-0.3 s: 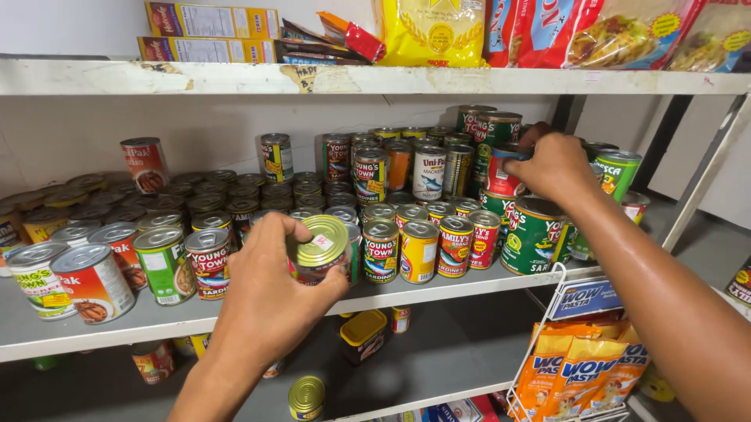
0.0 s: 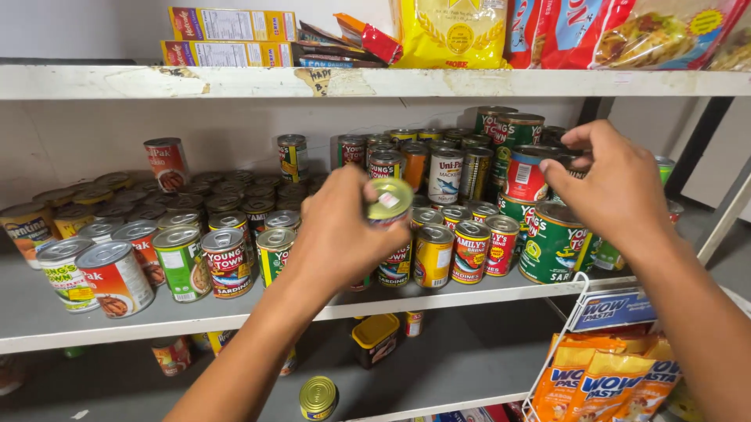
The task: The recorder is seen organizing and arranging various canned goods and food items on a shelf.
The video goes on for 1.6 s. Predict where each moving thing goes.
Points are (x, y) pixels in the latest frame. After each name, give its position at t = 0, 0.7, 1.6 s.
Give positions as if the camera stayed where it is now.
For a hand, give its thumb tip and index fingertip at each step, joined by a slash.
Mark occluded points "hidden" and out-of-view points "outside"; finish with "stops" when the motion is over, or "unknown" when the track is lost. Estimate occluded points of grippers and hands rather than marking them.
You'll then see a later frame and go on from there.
short can with gold lid: (388, 207) (440, 174) (561, 198)
left hand: (400, 224)/(363, 200) (449, 194)/(425, 152) (571, 210)/(543, 189)
right hand: (545, 167)/(572, 143) (571, 210)/(587, 182) (598, 203)/(599, 185)

